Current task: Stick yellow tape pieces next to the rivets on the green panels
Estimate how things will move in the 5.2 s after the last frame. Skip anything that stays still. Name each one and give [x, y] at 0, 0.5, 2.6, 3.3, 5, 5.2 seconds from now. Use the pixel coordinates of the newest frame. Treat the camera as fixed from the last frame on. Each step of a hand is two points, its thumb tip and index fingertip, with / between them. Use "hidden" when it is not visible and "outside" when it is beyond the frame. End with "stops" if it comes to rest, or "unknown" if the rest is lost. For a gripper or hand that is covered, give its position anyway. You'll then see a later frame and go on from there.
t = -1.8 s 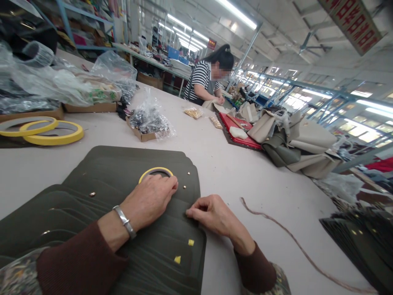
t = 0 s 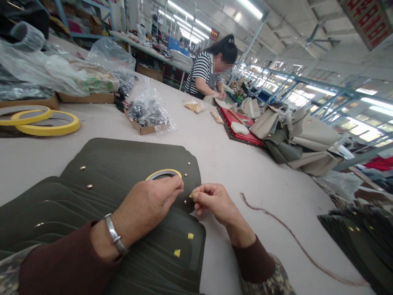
yellow tape roll: [164, 180] [153, 180] hidden [152, 180] hidden hidden
small yellow tape piece: [191, 196] [183, 202] hidden hidden hidden hidden
right hand: [191, 194]/[191, 196] [187, 202]/[183, 203] [191, 183]/[192, 185] [191, 184]/[191, 179] [186, 191]/[184, 193] [187, 189]/[187, 191]

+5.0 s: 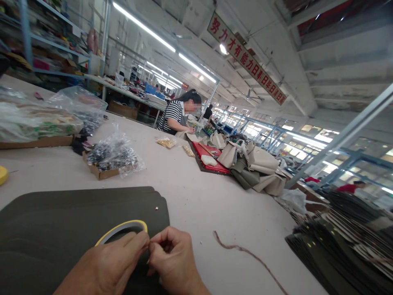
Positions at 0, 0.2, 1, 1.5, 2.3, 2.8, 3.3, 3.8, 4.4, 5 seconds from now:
yellow tape roll: hidden hidden [117, 237] [114, 240] [128, 238] [129, 235] [120, 237] [119, 240] [119, 237] [131, 239]
small yellow tape piece: hidden hidden hidden hidden hidden hidden [160, 233] [152, 242] hidden hidden
right hand: [150, 250]/[147, 252] [150, 246]/[150, 248] [160, 238]/[157, 242] [160, 241]/[155, 245] [155, 248]/[147, 254] [152, 242]/[152, 245] [163, 228]/[165, 232] [159, 239]/[156, 243] [156, 244]/[153, 251] [153, 249]/[147, 252]

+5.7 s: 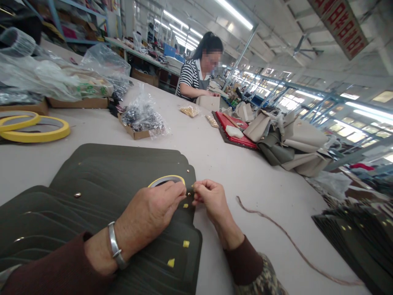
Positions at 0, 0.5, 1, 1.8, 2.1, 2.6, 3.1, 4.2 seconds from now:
yellow tape roll: [166, 186] [159, 186] [159, 186] [166, 186] [164, 185] [165, 183] [151, 184] [154, 178]
small yellow tape piece: [193, 187] [189, 194] [189, 196] hidden hidden hidden hidden hidden
small yellow tape piece: hidden hidden hidden hidden hidden [195, 187] [190, 189] [184, 202]
left hand: [179, 194]/[179, 199] [174, 203]/[173, 206] [174, 202]/[173, 206] [176, 197]/[185, 185] [177, 196]/[180, 194] [178, 193]/[177, 198] [167, 196]/[168, 203] [171, 187]/[172, 189]
right hand: [193, 188]/[193, 191] [190, 195]/[189, 198] [192, 195]/[191, 198] [188, 195]/[183, 191] [187, 197]/[181, 200] [194, 185]/[194, 188] [190, 189]/[192, 190] [185, 199]/[186, 206]

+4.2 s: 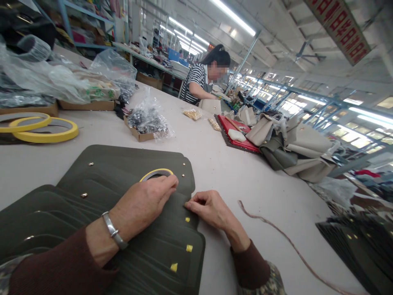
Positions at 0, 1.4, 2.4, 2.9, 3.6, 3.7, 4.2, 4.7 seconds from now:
yellow tape roll: [157, 180] [156, 172] [148, 183] [148, 183] [151, 182] [158, 181] [161, 186] [159, 184]
small yellow tape piece: hidden [183, 185] [180, 201] [180, 201] hidden hidden hidden hidden
left hand: [174, 189]/[174, 191] [169, 183]/[168, 186] [159, 197]/[163, 202] [162, 196]/[163, 202] [162, 195]/[166, 200] [166, 194]/[171, 197] [173, 194]/[181, 180] [172, 192]/[171, 198]
right hand: [187, 202]/[188, 209] [183, 183]/[183, 185] [185, 201]/[180, 205] [184, 202]/[182, 205] [180, 199]/[179, 205] [179, 202]/[181, 211] [182, 196]/[177, 192] [181, 194]/[177, 196]

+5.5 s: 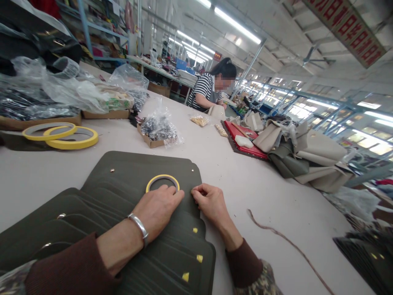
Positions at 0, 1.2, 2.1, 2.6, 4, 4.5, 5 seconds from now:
yellow tape roll: [163, 187] [170, 187] [170, 184] [166, 184] [165, 186] [172, 188] [173, 187]
small yellow tape piece: [192, 191] [190, 211] [190, 211] [190, 211] hidden hidden hidden
left hand: [175, 200]/[177, 204] [181, 196]/[191, 183] [183, 193]/[182, 197] [177, 197]/[178, 201] [181, 196]/[179, 202] [182, 196]/[192, 182] [183, 196]/[187, 194]
right hand: [194, 191]/[191, 194] [195, 195]/[190, 192] [198, 187]/[198, 191] [197, 193]/[195, 195] [195, 203]/[191, 203] [195, 197]/[189, 193] [192, 198]/[186, 200]

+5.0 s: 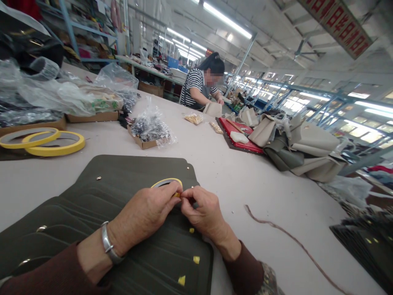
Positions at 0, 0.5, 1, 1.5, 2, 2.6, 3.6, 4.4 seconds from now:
yellow tape roll: [166, 188] [155, 183] [150, 187] [150, 186] [149, 186] [165, 190] [158, 181] [154, 185]
small yellow tape piece: hidden [194, 184] [191, 198] [188, 199] [188, 198] hidden [189, 210] hidden
small yellow tape piece: hidden hidden hidden hidden hidden hidden [195, 190] [190, 202]
left hand: [177, 197]/[181, 195] [172, 193]/[172, 197] [162, 198]/[165, 204] [164, 197]/[166, 204] [167, 195]/[167, 200] [176, 200]/[185, 190] [170, 194]/[170, 199] [166, 196]/[169, 202]
right hand: [186, 198]/[180, 201] [192, 185]/[193, 188] [192, 197]/[192, 201] [191, 198]/[189, 197] [190, 199]/[188, 204] [186, 200]/[180, 198] [194, 190]/[196, 192] [192, 202]/[189, 205]

